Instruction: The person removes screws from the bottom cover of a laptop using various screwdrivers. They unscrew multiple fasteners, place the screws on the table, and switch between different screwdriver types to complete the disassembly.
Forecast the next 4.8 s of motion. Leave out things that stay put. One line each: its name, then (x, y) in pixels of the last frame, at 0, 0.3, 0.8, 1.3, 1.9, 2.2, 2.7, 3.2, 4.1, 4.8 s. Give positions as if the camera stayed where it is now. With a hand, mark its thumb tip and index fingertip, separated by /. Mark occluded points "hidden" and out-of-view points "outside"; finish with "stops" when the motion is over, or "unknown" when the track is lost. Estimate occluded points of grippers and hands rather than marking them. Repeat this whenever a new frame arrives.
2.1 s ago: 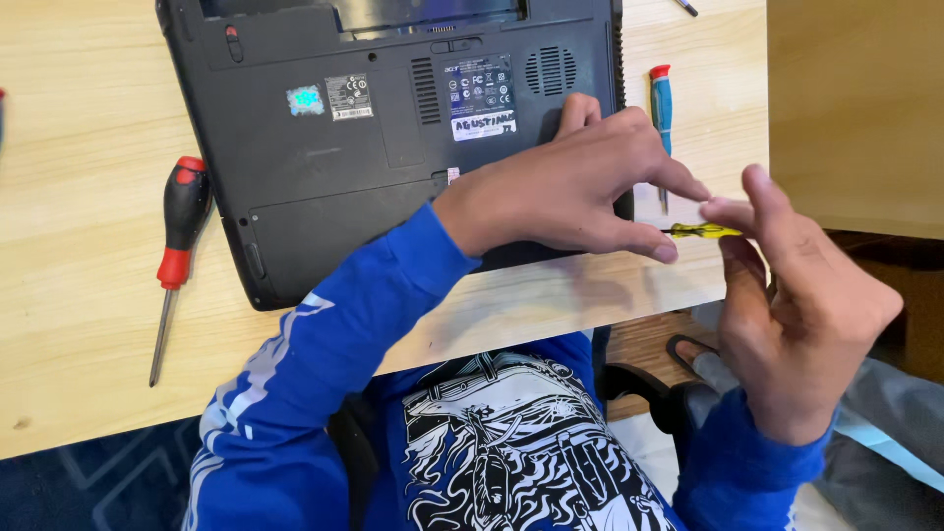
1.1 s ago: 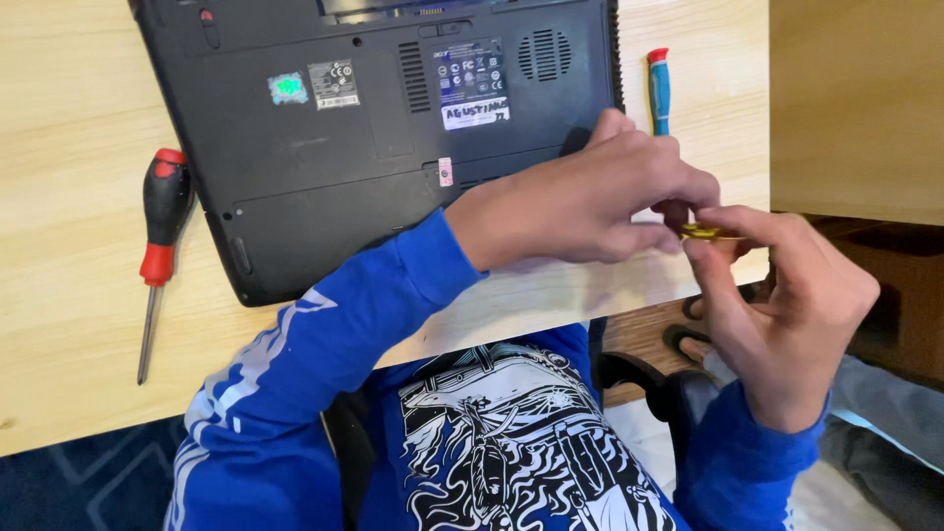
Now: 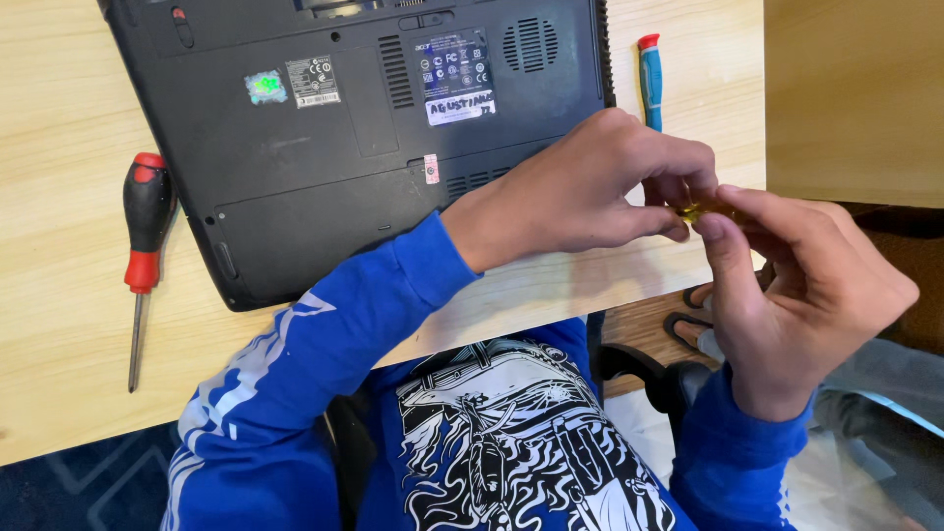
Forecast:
small yellow screwdriver: (693, 212) (687, 218) (688, 213) (676, 219) (690, 204) (689, 204) (720, 198) (648, 3) outside outside
teal screwdriver with red cap: (652, 91) (652, 91) (652, 91) (652, 91) (652, 91) (652, 91) (652, 91) (652, 91) (687, 227) (648, 291)
left hand: (687, 236)/(693, 210) (667, 227)/(692, 224) (672, 237)/(662, 204) (666, 243)/(661, 211) (687, 239)/(675, 216) (683, 238)/(672, 218) (704, 237)/(720, 176) (611, 64)/(630, 26) (424, 27)/(442, 17) (440, 45)/(455, 36)
right hand: (708, 202)/(728, 191) (720, 213)/(701, 198) (703, 196)/(733, 184) (688, 212)/(719, 204) (706, 196)/(732, 176) (702, 193)/(725, 177) (757, 180)/(789, 158) (690, 86)/(696, 69) (693, 240)/(720, 233) (636, 310)/(652, 271)

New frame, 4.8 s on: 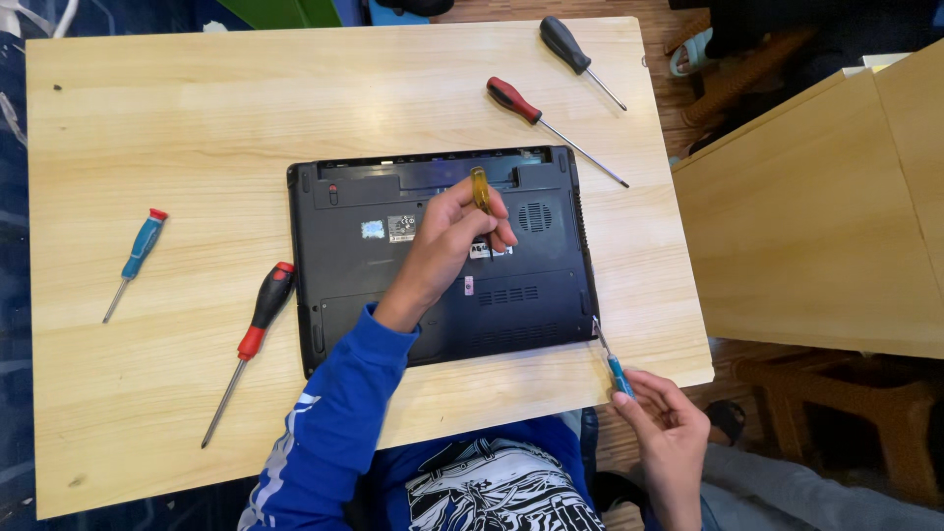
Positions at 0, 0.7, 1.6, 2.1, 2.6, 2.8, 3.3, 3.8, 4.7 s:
small yellow screwdriver: (481, 198) (502, 209) (584, 318) (644, 307) (631, 293) (506, 277) (322, 382) (567, 403) (573, 359)
teal screwdriver with red cap: (618, 373) (608, 372) (628, 382) (669, 366) (684, 358) (646, 358) (554, 387) (530, 371) (530, 371)
left hand: (493, 221)/(502, 218) (504, 234)/(518, 235) (614, 324)/(577, 342) (615, 297)/(621, 306) (593, 285)/(612, 285) (523, 285)/(537, 260) (360, 376)/(366, 336) (554, 396)/(558, 359) (395, 389)/(356, 365)
right hand: (614, 398)/(624, 370) (604, 399)/(615, 373) (637, 408)/(638, 383) (669, 395)/(674, 375) (679, 381)/(687, 359) (646, 383)/(651, 354) (571, 402)/(572, 380) (554, 415)/(566, 376) (597, 361)/(604, 349)

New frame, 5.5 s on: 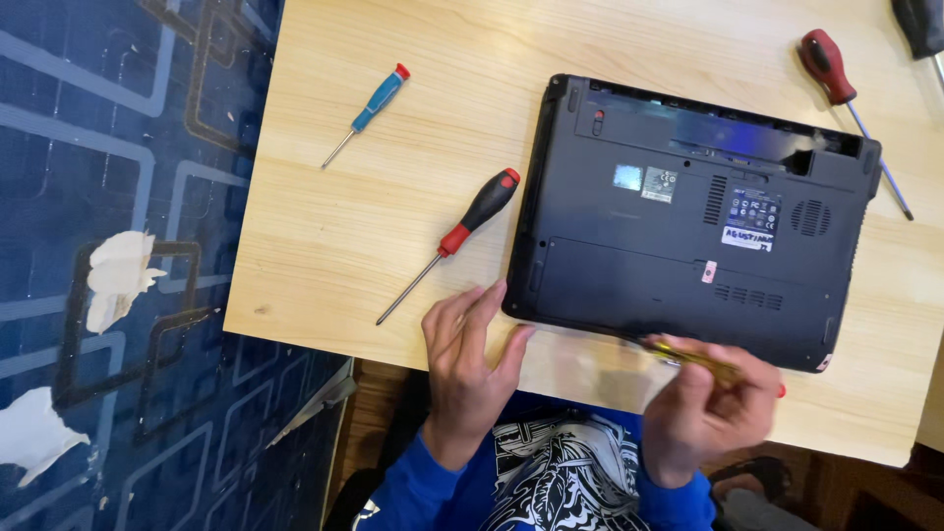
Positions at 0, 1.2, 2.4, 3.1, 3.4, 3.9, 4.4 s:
small yellow screwdriver: (696, 361) (527, 305) hidden hidden (518, 317) (521, 299) (524, 281)
left hand: (533, 321)/(502, 286) (540, 314)/(542, 301) (531, 313)/(517, 310) (530, 314)/(554, 290) (533, 323)/(525, 309) (533, 298)/(538, 286) (528, 296)/(530, 279)
right hand: (699, 359)/(712, 352) (514, 330)/(541, 308) (534, 306)/(502, 282) (536, 318)/(518, 312) (502, 334)/(517, 310) (530, 289)/(530, 265) (570, 294)/(561, 265)

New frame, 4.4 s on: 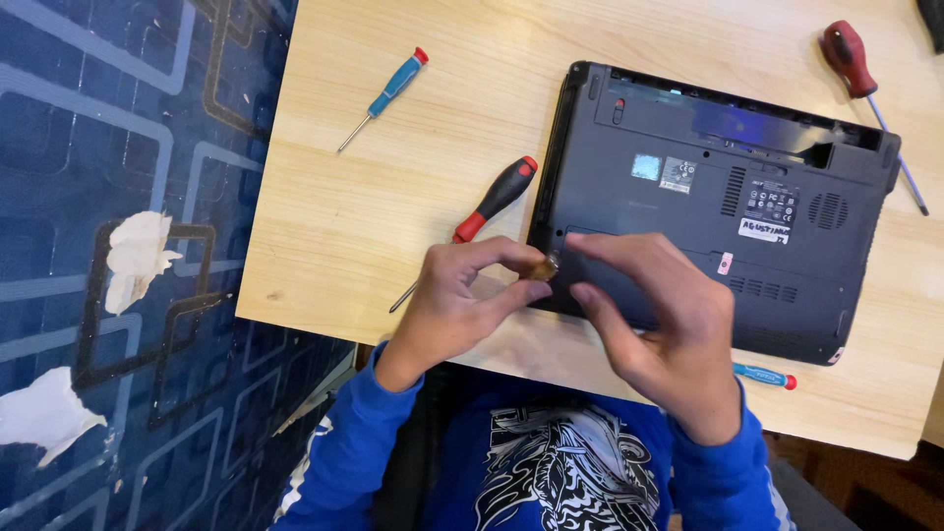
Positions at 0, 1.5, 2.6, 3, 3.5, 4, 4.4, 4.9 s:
small yellow screwdriver: (541, 270) (410, 177) (532, 281) (545, 290) (535, 302) (525, 316) (456, 289) (382, 196)
teal screwdriver with red cap: (752, 373) (586, 325) (676, 309) (680, 299) (589, 284) (659, 292) (565, 323) (586, 319)
left hand: (545, 285)/(547, 268) (418, 193)/(414, 175) (541, 296)/(536, 280) (553, 301)/(547, 281) (551, 301)/(560, 291) (548, 306)/(518, 308) (488, 288)/(467, 279) (393, 221)/(375, 190)
right hand: (589, 283)/(582, 253) (605, 335)/(586, 323) (616, 322)/(638, 332) (599, 312)/(641, 318) (568, 282)/(574, 284) (667, 300)/(631, 308) (566, 336)/(568, 336) (596, 328)/(577, 341)

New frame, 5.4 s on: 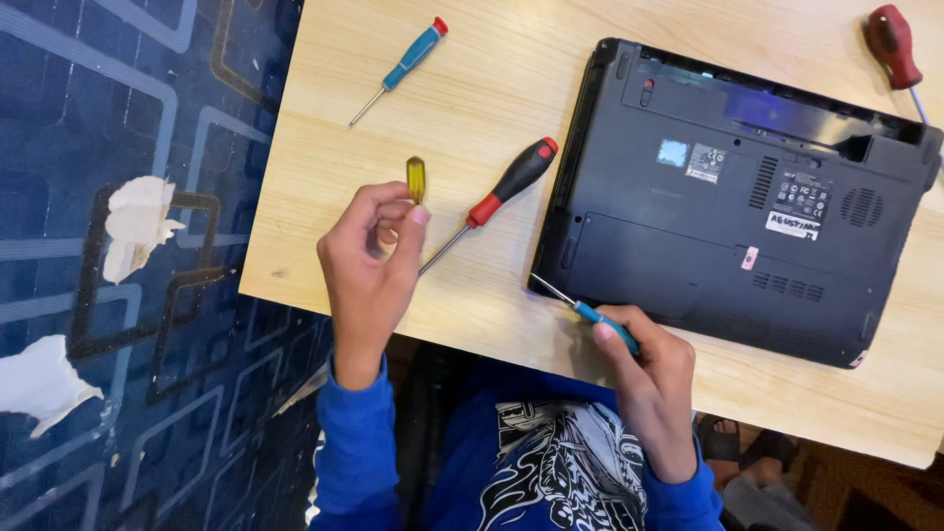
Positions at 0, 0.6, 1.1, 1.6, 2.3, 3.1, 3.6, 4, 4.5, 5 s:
small yellow screwdriver: (416, 189) (539, 270) (548, 276) (547, 277) (552, 281) (550, 277) (507, 275) (537, 290) (442, 207) (437, 166)
teal screwdriver with red cap: (593, 316) (691, 308) (730, 294) (711, 292) (702, 291) (654, 285) (600, 317) (644, 321) outside (716, 370)
left hand: (423, 213)/(417, 199) (544, 280)/(544, 268) (550, 282)/(553, 271) (550, 282)/(555, 273) (553, 284)/(557, 274) (564, 288)/(561, 271) (554, 273)/(516, 268) (579, 295)/(545, 286) (452, 207)/(442, 174) (446, 171)/(434, 140)
right hand: (602, 326)/(585, 327) (645, 321)/(659, 335) (658, 301)/(689, 315) (644, 298)/(675, 312) (629, 299)/(668, 310) (597, 298)/(638, 305) (607, 324)/(590, 332) (599, 318)/(597, 319) (906, 365)/(910, 366) (687, 357)/(694, 347)

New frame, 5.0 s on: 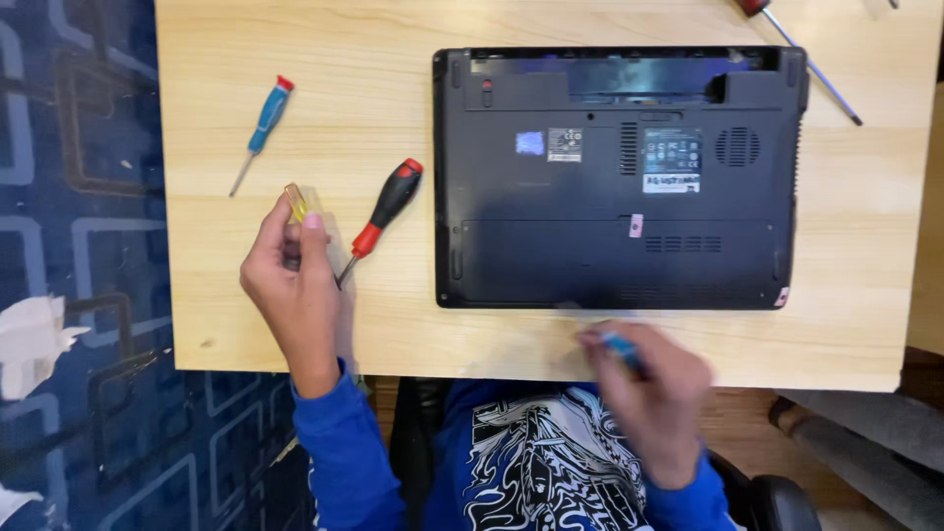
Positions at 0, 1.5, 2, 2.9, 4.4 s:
small yellow screwdriver: (299, 214) (271, 233) (262, 233) (262, 233) (251, 243)
teal screwdriver with red cap: (619, 347) (610, 262) (541, 223) (523, 225) (868, 250)
left hand: (311, 216)/(299, 188) (293, 233)/(277, 210) (387, 227)/(380, 199) (459, 240)/(437, 198) (247, 218)/(228, 205)
right hand: (590, 340)/(595, 328) (600, 280)/(625, 247) (529, 218)/(545, 213) (512, 221)/(534, 218) (864, 226)/(906, 200)

